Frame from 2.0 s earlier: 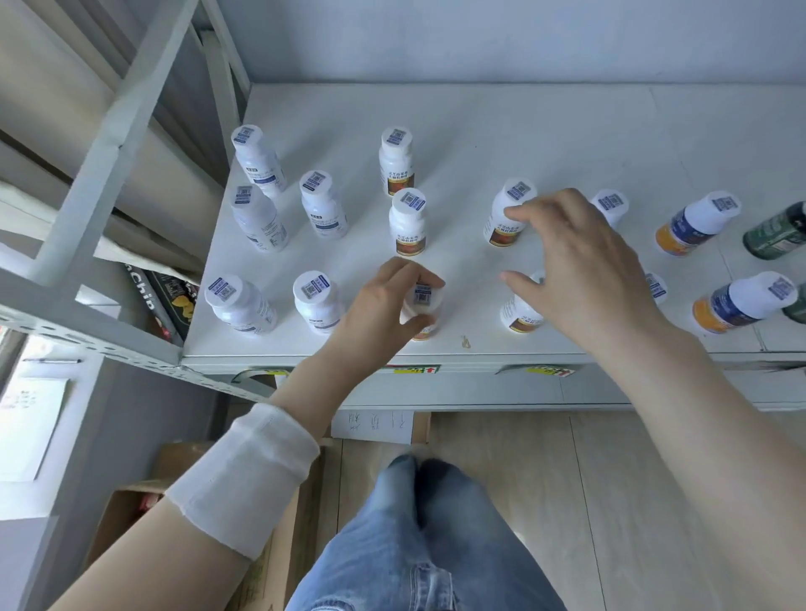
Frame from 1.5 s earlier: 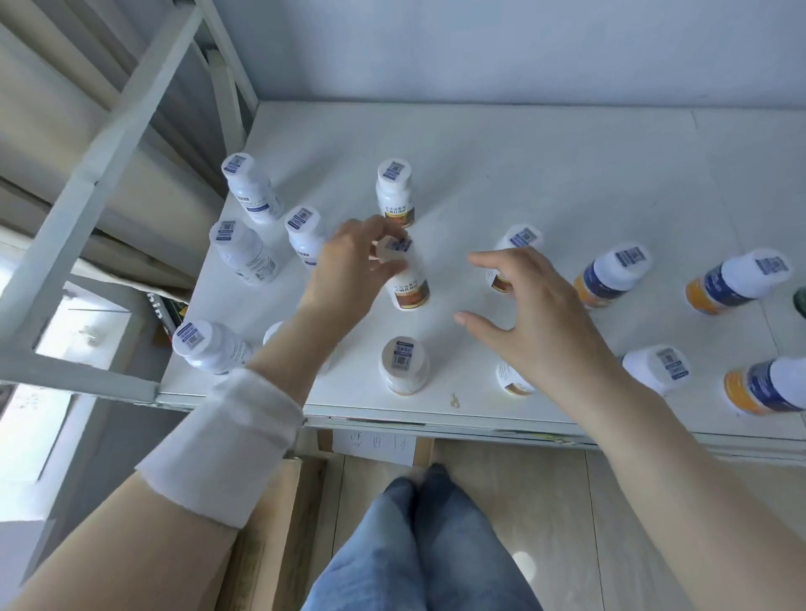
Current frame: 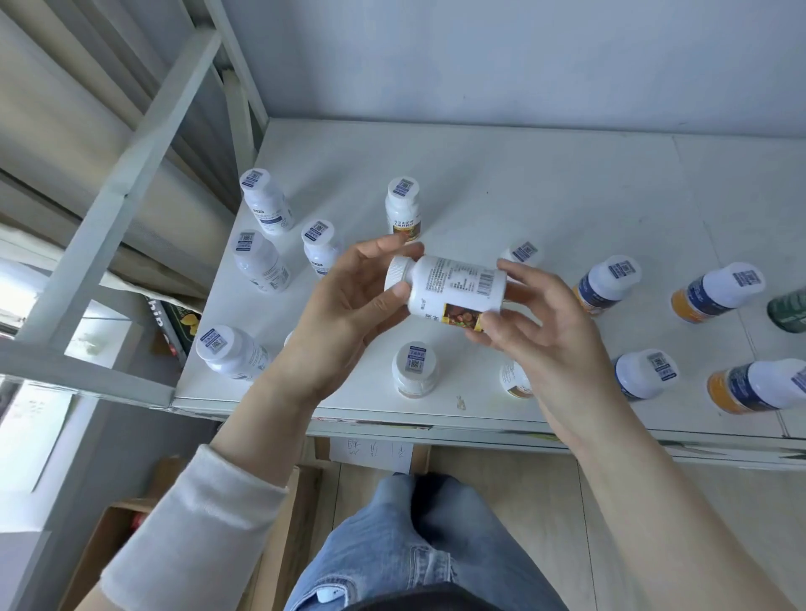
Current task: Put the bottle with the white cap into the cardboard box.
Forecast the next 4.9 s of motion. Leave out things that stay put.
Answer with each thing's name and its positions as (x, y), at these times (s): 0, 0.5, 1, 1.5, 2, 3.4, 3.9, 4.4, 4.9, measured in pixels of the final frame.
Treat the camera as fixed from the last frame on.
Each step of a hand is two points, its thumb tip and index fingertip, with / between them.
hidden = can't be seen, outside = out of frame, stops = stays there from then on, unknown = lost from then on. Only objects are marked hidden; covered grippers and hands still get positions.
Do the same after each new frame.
white bottle with orange-red label: (447, 291) (453, 284) (451, 282) (441, 282) (428, 281) (413, 291) stops
white bottle with orange-red label: (403, 208) (403, 208) (403, 208) (403, 208) (403, 208) (444, 205) (446, 251) (439, 259) (445, 223)
left hand: (410, 284)/(414, 248) (393, 264)/(436, 278) (407, 270)/(417, 225) (417, 269)/(414, 241) (431, 280)/(447, 252) (417, 170)/(435, 158) (410, 237)/(422, 209) (404, 259)/(406, 222) (404, 204)/(430, 214)
right hand: (480, 319)/(493, 264) (465, 310)/(495, 251) (460, 334)/(504, 271) (449, 330)/(491, 265) (490, 313)/(516, 243) (448, 211)/(459, 196) (455, 281)/(476, 225) (459, 287)/(485, 234) (431, 243)/(476, 202)

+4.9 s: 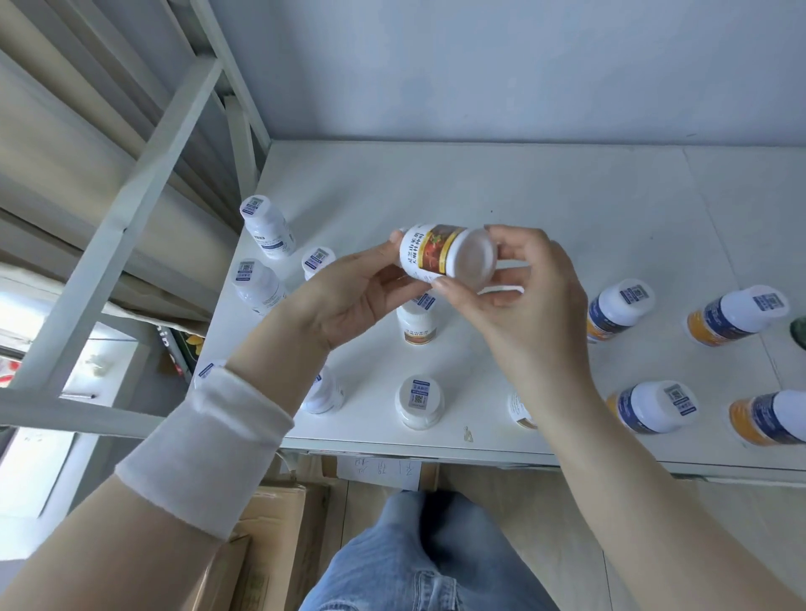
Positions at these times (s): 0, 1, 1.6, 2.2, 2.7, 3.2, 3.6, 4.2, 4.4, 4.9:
white bottle with orange-red label: (447, 254) (408, 243) stops
white bottle with blue label: (321, 392) (321, 392) (321, 392) (300, 427) (267, 449) (273, 466) (273, 478) (310, 423) (326, 406) (298, 414)
left hand: (405, 233)/(432, 243) (409, 239)/(429, 215) (333, 414)/(343, 360) (231, 388)/(292, 408) (219, 428)/(220, 397) (226, 456)/(251, 406) (244, 472)/(255, 412) (321, 416)/(336, 372) (333, 408)/(354, 371) (250, 381)/(232, 331)
right hand: (432, 278)/(479, 233) (481, 263)/(503, 205) (393, 342)/(417, 283) (275, 430)/(321, 433) (259, 507)/(303, 444) (284, 528)/(314, 459) (289, 529)/(331, 445) (365, 463)/(385, 387) (379, 444)/(387, 377) (333, 431)/(348, 370)

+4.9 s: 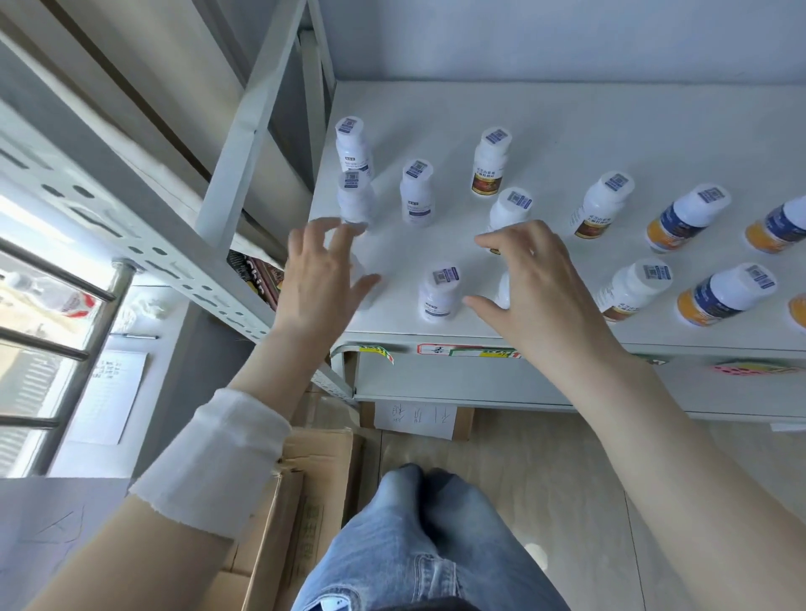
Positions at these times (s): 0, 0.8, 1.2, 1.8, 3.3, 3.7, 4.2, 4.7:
white bottle with blue label: (358, 280) (366, 314) (368, 316) (383, 308) (360, 315) (350, 288) (352, 282) (356, 288)
left hand: (371, 271)/(355, 225) (326, 328)/(323, 284) (328, 326)/(323, 286) (294, 294)/(359, 295) (314, 312)/(320, 278) (350, 297)/(366, 269) (352, 290)/(378, 264) (430, 193)/(422, 161)
right hand: (468, 296)/(483, 241) (389, 331)/(392, 286) (384, 351)/(390, 289) (341, 331)/(383, 273) (355, 351)/(386, 290) (409, 310)/(428, 249) (459, 253)/(464, 201) (461, 219)/(470, 175)

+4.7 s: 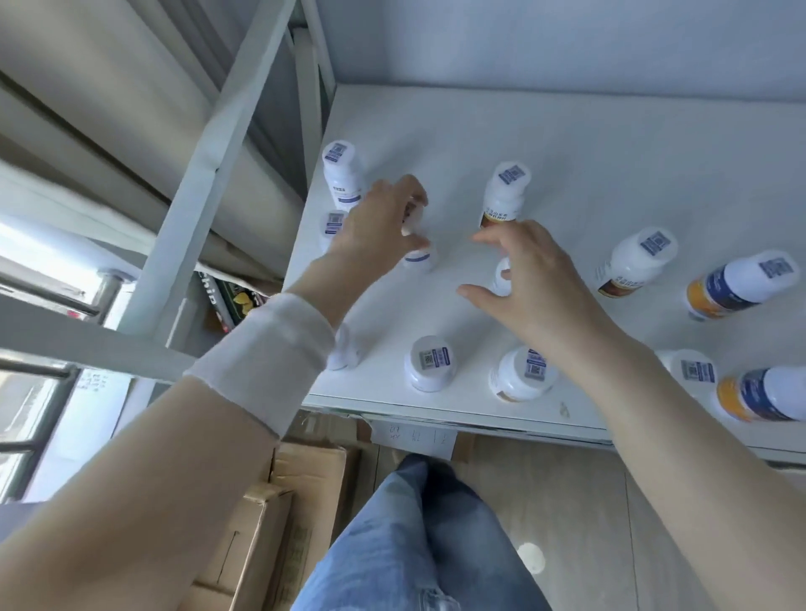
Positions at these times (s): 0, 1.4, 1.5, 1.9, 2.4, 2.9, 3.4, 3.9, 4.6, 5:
white bottle with blue label: (416, 239) (447, 282) (447, 279) (446, 264) (441, 250) (434, 259) (416, 253) stops
white bottle with blue label: (332, 231) (332, 231) (332, 231) (332, 231) (332, 231) (332, 231) (346, 236) (341, 280) (350, 283) (351, 268)
left hand: (427, 241)/(420, 201) (410, 277)/(421, 220) (408, 262)/(418, 227) (408, 251)/(413, 215) (439, 247)/(448, 203) (433, 272)/(452, 219) (340, 226)/(337, 198) (287, 266)/(306, 255) (310, 280)/(319, 240) (275, 228)/(348, 245)
right hand: (458, 287)/(473, 231) (482, 315)/(495, 259) (470, 318)/(501, 252) (463, 319)/(493, 251) (506, 261)/(547, 192) (489, 279)/(503, 219) (407, 275)/(433, 230) (370, 332)/(372, 255) (376, 332)/(404, 267) (339, 289)/(384, 222)

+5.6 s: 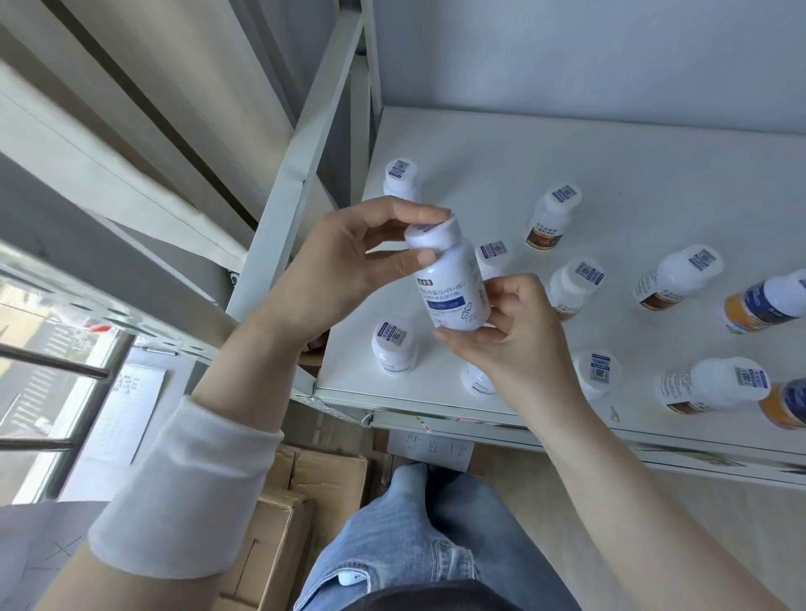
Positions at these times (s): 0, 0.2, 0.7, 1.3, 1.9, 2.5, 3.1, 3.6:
white bottle with blue label: (447, 272) (426, 258) (405, 263) stops
white bottle with blue label: (402, 181) (402, 181) (402, 181) (436, 169) (494, 225) (477, 258) (478, 235) (467, 229)
left hand: (439, 255)/(448, 215) (424, 254)/(437, 207) (401, 270)/(413, 230) (421, 156)/(418, 140) (462, 229)/(461, 187) (440, 263)/(446, 221) (402, 183)/(470, 237) (454, 214)/(459, 172)
right hand: (430, 331)/(477, 290) (461, 314)/(491, 249) (504, 250)/(528, 185) (485, 202)/(509, 163) (512, 251)/(531, 197) (499, 284)/(522, 231) (450, 237)/(509, 215) (451, 283)/(500, 247)

